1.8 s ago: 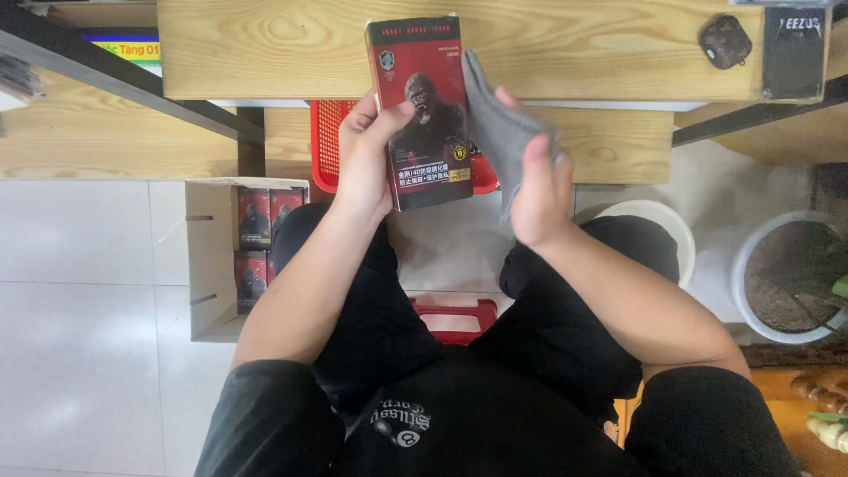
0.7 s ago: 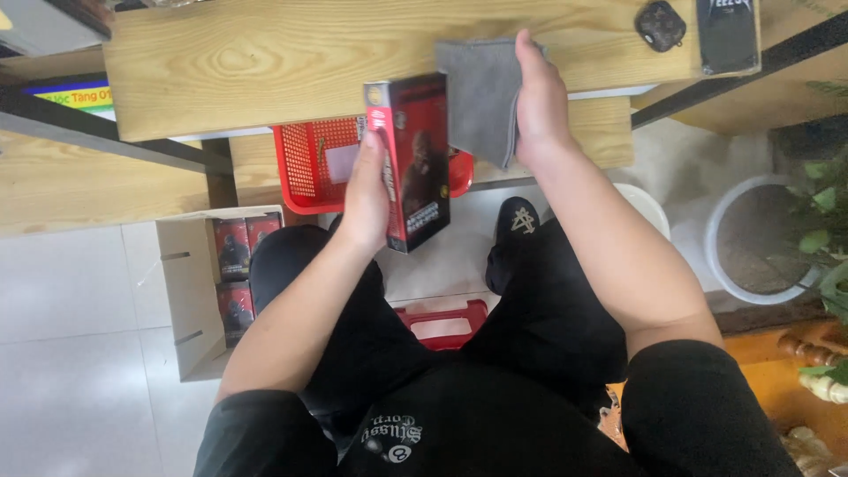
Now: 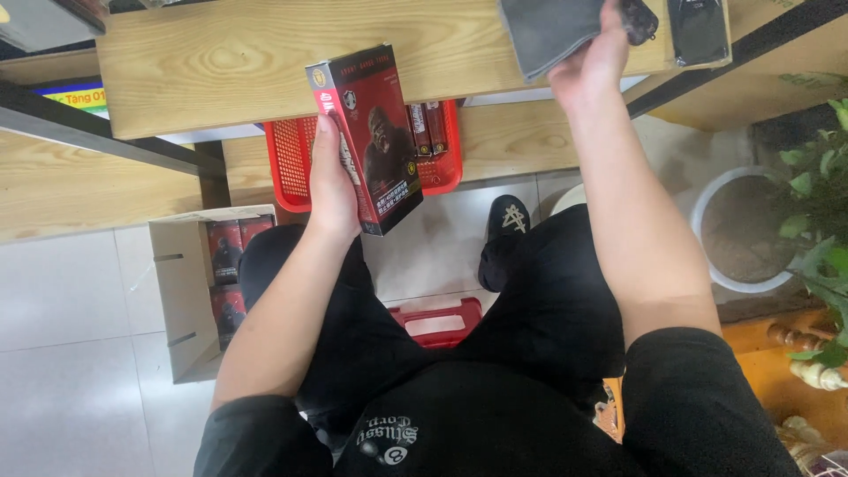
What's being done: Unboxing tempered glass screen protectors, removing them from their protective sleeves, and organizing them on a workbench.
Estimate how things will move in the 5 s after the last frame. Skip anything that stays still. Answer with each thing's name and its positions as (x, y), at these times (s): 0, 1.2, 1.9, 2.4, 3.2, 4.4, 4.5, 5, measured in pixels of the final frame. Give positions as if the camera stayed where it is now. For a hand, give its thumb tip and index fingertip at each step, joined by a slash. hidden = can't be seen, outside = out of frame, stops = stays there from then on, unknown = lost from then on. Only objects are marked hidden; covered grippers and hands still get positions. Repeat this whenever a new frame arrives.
red and black gorilla box: (368, 138) (402, 101) (377, 100) (387, 103) (399, 112) (344, 110) (342, 109) (339, 94)
left hand: (322, 120)/(365, 98) (401, 125)/(403, 89) (409, 123)/(349, 50) (406, 137)/(375, 54) (436, 153)/(379, 61) (388, 130)/(301, 128) (388, 142)/(302, 119) (358, 86)/(397, 31)
right hand: (610, 1)/outside (454, 67)/(444, 16) (422, 110)/(416, 82) (424, 108)/(419, 70) (434, 108)/(448, 58) (419, 186)/(425, 182) (424, 185)/(415, 159) (439, 82)/(418, 84)

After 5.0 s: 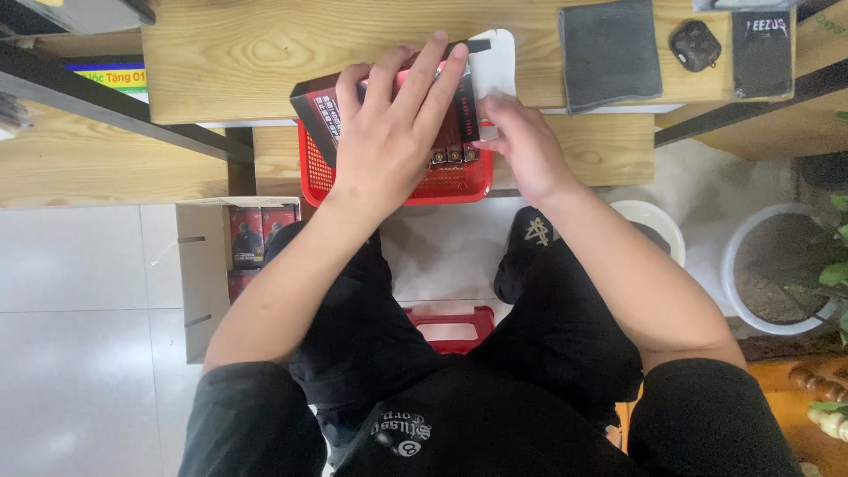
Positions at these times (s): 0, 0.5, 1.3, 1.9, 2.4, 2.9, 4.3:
red and black gorilla box: (387, 109) (374, 84) (323, 92) (332, 63) (328, 68) stops
stack of white sleeved screen protectors: hidden hidden (643, 66) (531, 66) (455, 102) (386, 84) (422, 73)
left hand: (406, 99)/(455, 49) (446, 95)/(486, 46) (356, 125)/(358, 20) (379, 45)/(290, 3) (372, 32)/outside (451, 75)/(450, 50) (447, 79)/(446, 55)
right hand: (488, 100)/(465, 99) (468, 109)/(450, 112) (548, 51)/(541, 35) (555, 53)/(558, 33) (525, 82)/(530, 67) (479, 60)/(480, 17) (469, 81)/(474, 55)

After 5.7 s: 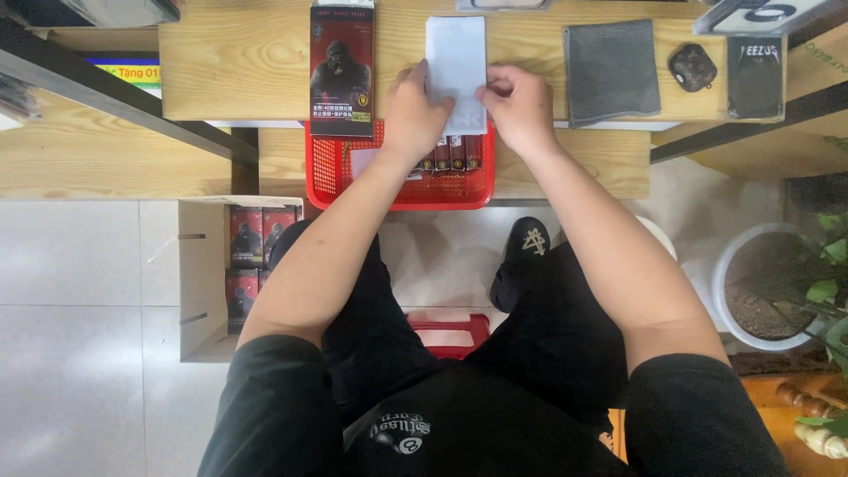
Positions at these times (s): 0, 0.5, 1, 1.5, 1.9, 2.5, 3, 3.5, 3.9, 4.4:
single white protective sleeve: hidden hidden hidden (469, 81) (447, 136) (447, 178) (447, 176) (477, 225) (490, 257) (491, 252)
black glass screen protector: hidden hidden hidden hidden hidden hidden (443, 99) (489, 137) (509, 172) (514, 176)
left hand: (444, 100)/(436, 85) (448, 96)/(425, 60) (432, 95)/(424, 58) (434, 90)/(418, 55) (414, 90)/(456, 87) (402, 135)/(492, 149) (406, 146)/(485, 163) (465, 183)/(517, 193) (476, 217)/(535, 221) (480, 216)/(532, 217)
right hand: (478, 91)/(483, 72) (460, 100)/(482, 74) (466, 107)/(489, 76) (489, 106)/(491, 93) (481, 175)/(480, 167) (440, 231)/(448, 246) (446, 222)/(437, 219) (546, 144)/(499, 113) (551, 165)/(487, 143) (528, 168)/(524, 176)

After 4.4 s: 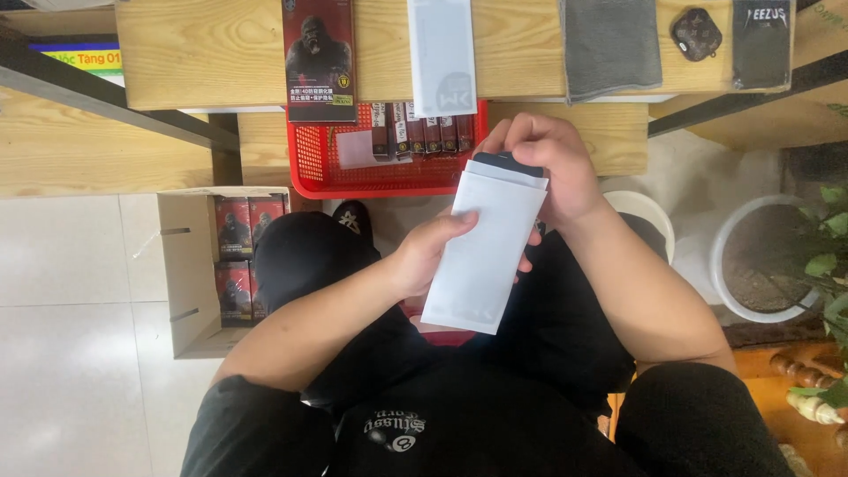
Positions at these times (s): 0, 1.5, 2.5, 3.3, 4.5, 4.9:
single white protective sleeve: (484, 248) (469, 236) (428, 198) (401, 180) (399, 182) (418, 194)
black glass screen protector: (507, 163) (479, 228) (440, 204) (410, 184) (407, 182) (425, 195)
left hand: (472, 211)/(527, 208) (446, 167)/(517, 198) (393, 154)/(445, 144) (354, 138)/(424, 134) (349, 136)/(422, 128) (371, 144)/(441, 136)
right hand: (522, 154)/(518, 163) (532, 106)/(474, 129) (468, 218)/(431, 156) (449, 279)/(407, 217) (438, 328)/(382, 278) (442, 293)/(390, 244)

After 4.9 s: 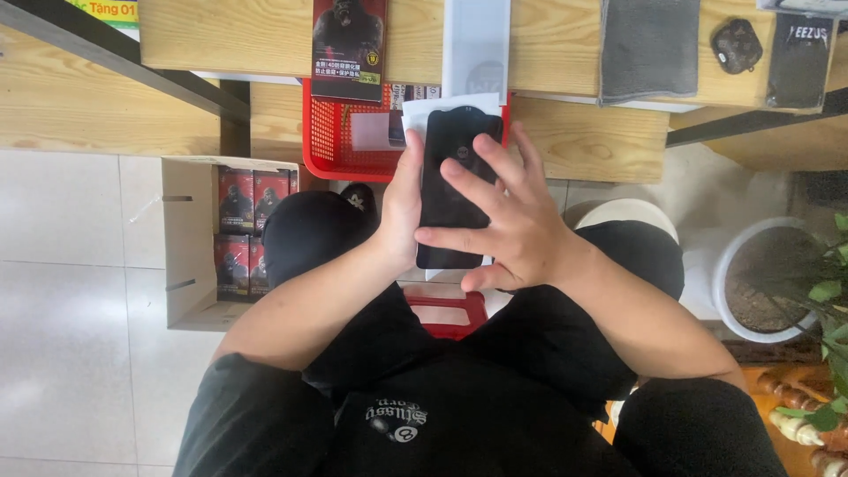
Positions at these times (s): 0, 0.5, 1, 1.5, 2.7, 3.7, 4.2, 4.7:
single white protective sleeve: (450, 186) (474, 211) (469, 197) (462, 197) (473, 211) (449, 176) (407, 141) (390, 129)
black glass screen protector: (458, 187) (482, 214) (473, 200) (469, 196) (481, 216) (459, 180) (418, 140) (394, 125)
left hand: (408, 129)/(481, 127) (454, 152)/(519, 195) (436, 142)/(507, 163) (431, 138)/(489, 155) (463, 176)/(506, 161) (420, 121)/(482, 128) (364, 94)/(438, 83) (330, 83)/(400, 57)
right hand: (468, 290)/(416, 235) (527, 226)/(474, 160) (507, 245)/(483, 161) (473, 270)/(425, 209) (523, 212)/(496, 133) (521, 224)/(499, 126) (502, 239)/(460, 168) (499, 274)/(446, 208)

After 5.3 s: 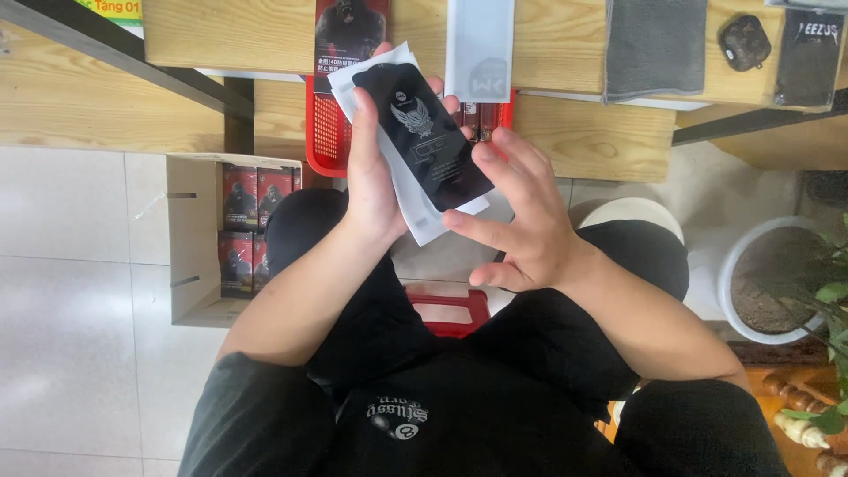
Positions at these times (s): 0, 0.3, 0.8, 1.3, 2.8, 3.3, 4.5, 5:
single white protective sleeve: (405, 148) (402, 148) (408, 153) (414, 164) (478, 164) (439, 158) (447, 164) (446, 163)
black glass screen protector: (421, 138) (410, 135) (411, 137) (436, 145) (505, 165) (564, 159) (557, 159) (556, 156)
left hand: (359, 92)/(385, 51) (341, 87)/(393, 55) (345, 86)/(399, 62) (382, 94)/(415, 76) (522, 213)/(486, 105) (447, 139)/(448, 76) (452, 138)/(462, 89) (448, 135)/(459, 84)
right hand: (481, 283)/(442, 219) (502, 265)/(462, 195) (511, 262)/(477, 190) (491, 281)/(451, 216) (523, 170)/(503, 106) (633, 115)/(531, 97) (627, 116)/(522, 105) (621, 107)/(521, 109)

